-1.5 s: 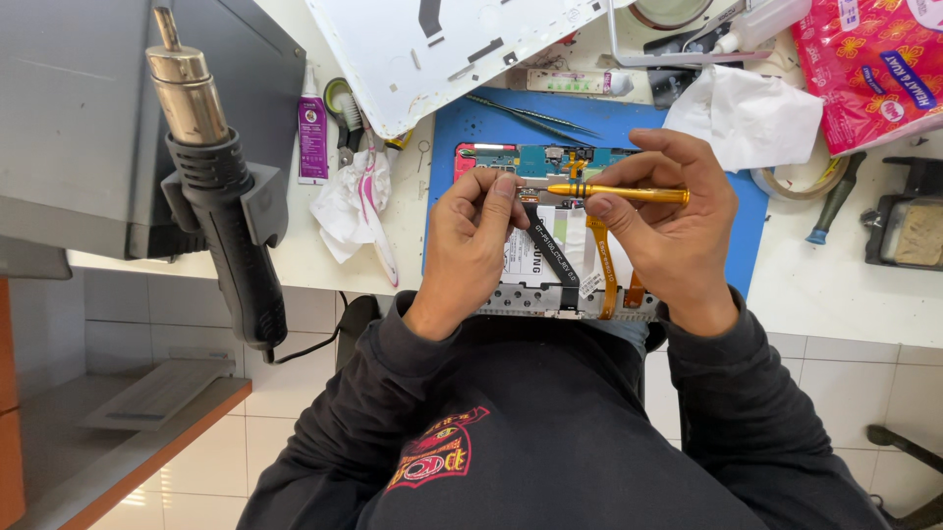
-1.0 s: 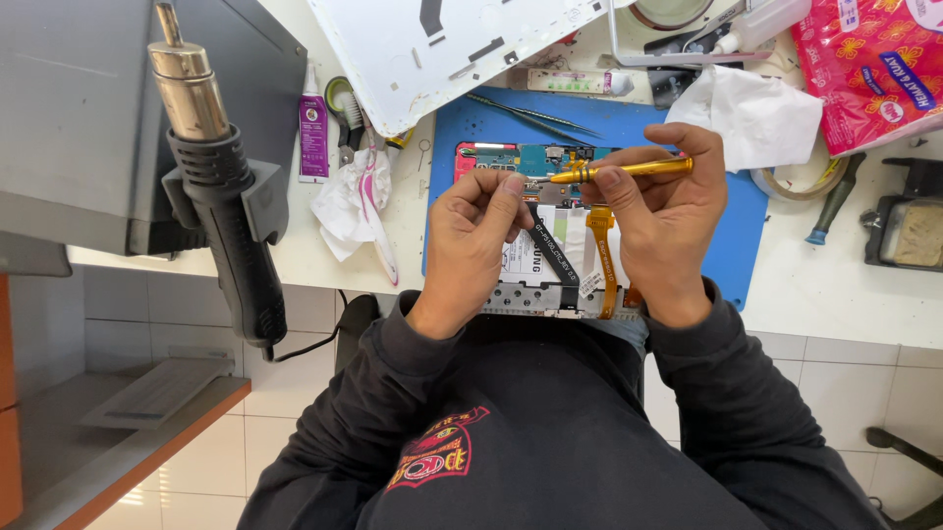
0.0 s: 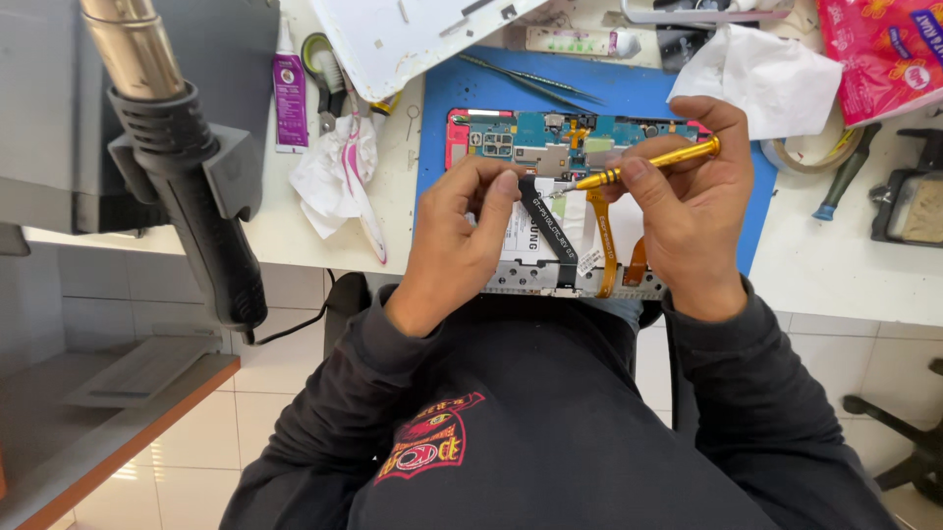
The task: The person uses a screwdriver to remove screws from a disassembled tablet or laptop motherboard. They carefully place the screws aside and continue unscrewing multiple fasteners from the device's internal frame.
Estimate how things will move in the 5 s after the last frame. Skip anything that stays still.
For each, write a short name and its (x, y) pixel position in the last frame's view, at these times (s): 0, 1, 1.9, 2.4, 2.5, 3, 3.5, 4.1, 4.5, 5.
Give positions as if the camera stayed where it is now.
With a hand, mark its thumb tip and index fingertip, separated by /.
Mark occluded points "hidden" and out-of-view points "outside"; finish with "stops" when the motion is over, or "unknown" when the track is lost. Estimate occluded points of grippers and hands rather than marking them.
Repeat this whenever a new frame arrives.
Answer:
gold precision screwdriver: (642, 166) (620, 239) (557, 269) (554, 274) (554, 275) (550, 274) (555, 270) (557, 273) (557, 277) (585, 260)
left hand: (507, 179)/(524, 180) (520, 218)/(514, 213) (517, 218)/(514, 217) (485, 209)/(493, 172) (490, 211)/(497, 174) (493, 212)/(500, 176) (494, 217)/(504, 187) (481, 211)/(495, 175) (444, 212)/(490, 180) (458, 212)/(492, 181)
right hand: (626, 159)/(672, 113) (594, 245)/(629, 192) (560, 279)/(555, 265) (550, 281)/(562, 269) (553, 284)/(560, 273) (552, 282)/(554, 270) (545, 280)/(559, 264) (552, 281)/(556, 265) (546, 289)/(559, 270) (557, 272)/(569, 245)

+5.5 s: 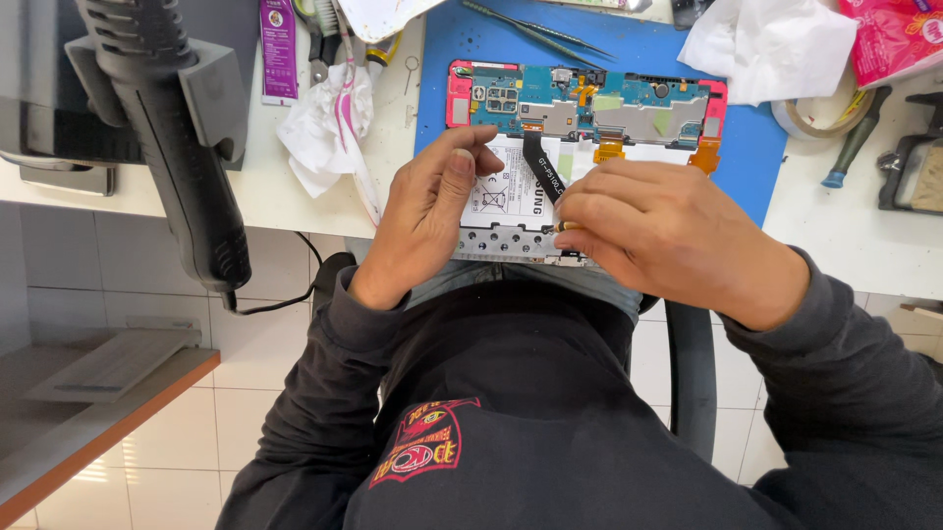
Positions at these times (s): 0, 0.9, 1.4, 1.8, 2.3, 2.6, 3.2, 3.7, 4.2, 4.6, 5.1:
gold precision screwdriver: (572, 225) hidden hidden (661, 177) (703, 173) (713, 167) (773, 160) (770, 149) (759, 132) (747, 135) (745, 142)
left hand: (463, 156)/(494, 134) (503, 175)/(510, 145) (516, 184)/(515, 150) (557, 202)/(569, 188) (613, 194)/(615, 188) (619, 175)/(613, 179) (670, 159)/(659, 166) (636, 130)/(635, 143) (604, 123)/(607, 147) (602, 126)/(602, 155) (596, 136)/(595, 161)
right hand: (557, 234)/(570, 220) (562, 231)/(574, 231) (564, 225)/(585, 228) (627, 190)/(684, 152) (667, 175)/(730, 139) (678, 167)/(744, 135) (727, 154)/(813, 120) (731, 145)/(817, 109) (722, 129)/(816, 93) (706, 131)/(799, 92) (698, 142)/(794, 97)

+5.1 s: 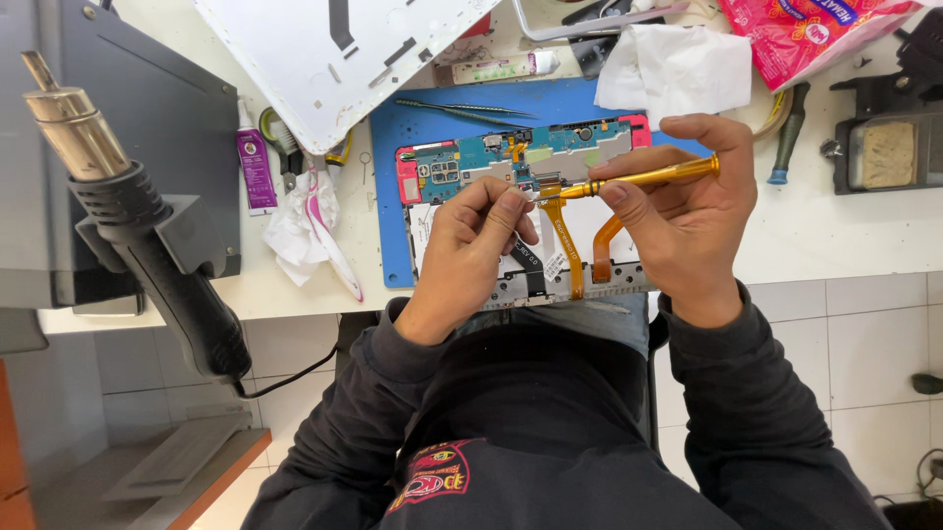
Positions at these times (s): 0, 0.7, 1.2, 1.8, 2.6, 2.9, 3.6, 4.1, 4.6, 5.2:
gold precision screwdriver: (638, 180) (642, 164) (632, 161) (632, 156) (636, 157) (631, 156) (631, 153) (645, 151) (651, 161) (641, 164)
left hand: (518, 195)/(528, 214) (525, 187)/(538, 210) (530, 188)/(540, 210) (511, 176)/(548, 200) (530, 188)/(543, 206) (529, 186)/(542, 208) (528, 180)/(549, 205) (508, 169)/(547, 189) (505, 187)/(527, 196) (496, 189)/(519, 193)
right hand: (600, 186)/(665, 136) (611, 166)/(683, 115) (604, 160)/(671, 109) (609, 153)/(670, 103) (604, 156)/(672, 103) (601, 153)/(667, 104) (603, 149)/(663, 100) (621, 145)/(683, 98) (621, 158)/(688, 113) (606, 166)/(664, 124)

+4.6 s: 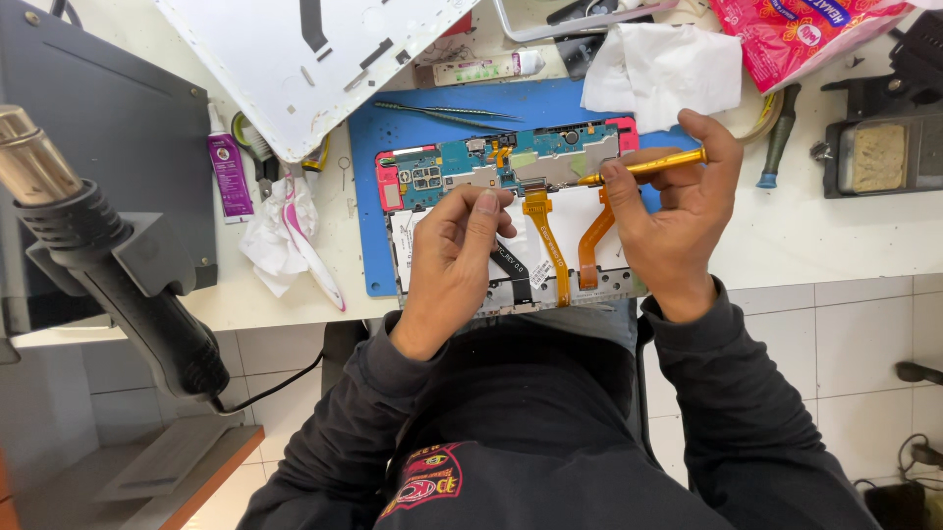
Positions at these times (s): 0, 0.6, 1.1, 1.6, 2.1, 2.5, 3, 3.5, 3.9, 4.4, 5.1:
gold precision screwdriver: (639, 169) (628, 173) (583, 170) (590, 164) (580, 164) (575, 166) (580, 163) (580, 163) (580, 164) (600, 159) (513, 232)
left hand: (489, 198)/(512, 205) (479, 201)/(504, 203) (451, 215)/(473, 220) (412, 227)/(435, 226) (469, 251)/(471, 238) (533, 263)/(526, 244) (554, 261)/(543, 245) (551, 262)/(542, 244) (552, 265)/(545, 243) (512, 249)/(508, 236) (481, 243)/(459, 203)
right hand: (608, 165)/(677, 121) (594, 173)/(652, 132) (562, 186)/(572, 142) (558, 174)/(576, 128) (568, 179)/(565, 119) (564, 187)/(553, 133) (552, 177)/(566, 121) (540, 182)/(566, 122) (547, 185)/(564, 127) (577, 172)/(610, 95) (519, 229)/(494, 204)

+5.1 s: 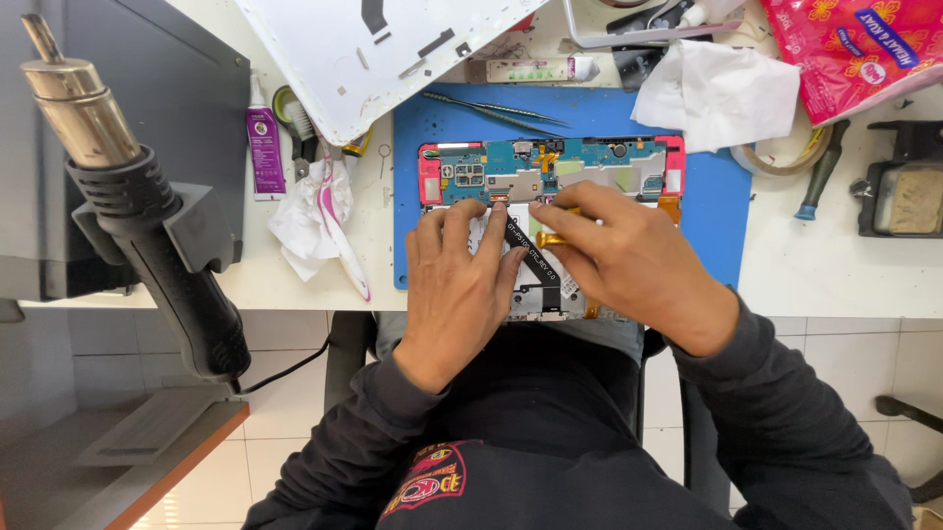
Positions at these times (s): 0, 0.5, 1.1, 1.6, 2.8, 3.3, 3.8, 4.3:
gold precision screwdriver: (553, 240) (530, 246) (513, 247) (513, 251) (508, 246) stops
left hand: (518, 248)/(501, 206) (514, 251)/(500, 217) (481, 249)/(496, 213) stops
right hand: (558, 238)/(537, 211) (533, 249)/(515, 203) (511, 261)/(503, 226) (518, 260)/(506, 226) (517, 250)/(507, 218) stops

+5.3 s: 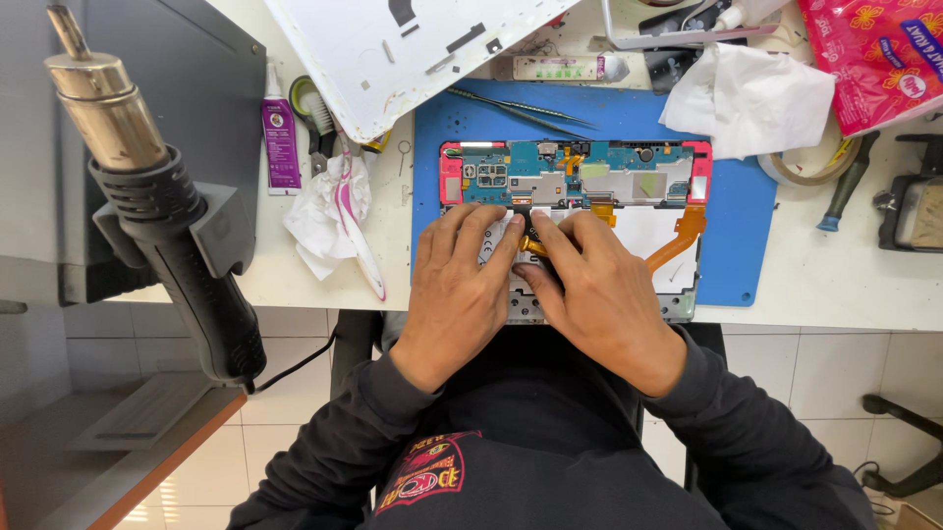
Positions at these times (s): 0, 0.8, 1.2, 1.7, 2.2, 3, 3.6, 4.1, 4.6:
gold precision screwdriver: (535, 247) (534, 249) (533, 223) (526, 225) (537, 226) (560, 208) (546, 228) (584, 207) (625, 159)
left hand: (500, 253)/(522, 222) (501, 255)/(525, 218) (499, 255)/(523, 221) (502, 254)/(522, 221) (498, 256)/(523, 220) (494, 256)/(522, 221) (496, 258)/(523, 218) (491, 246)/(512, 215) (520, 230)/(530, 200)
right hand: (528, 261)/(534, 217) (534, 250)/(536, 226) (543, 225)/(527, 199) (544, 227)/(525, 200) (550, 231)/(531, 206) (566, 216)/(548, 184) (554, 233)/(525, 200) (573, 211)/(539, 175) (651, 126)/(595, 120)

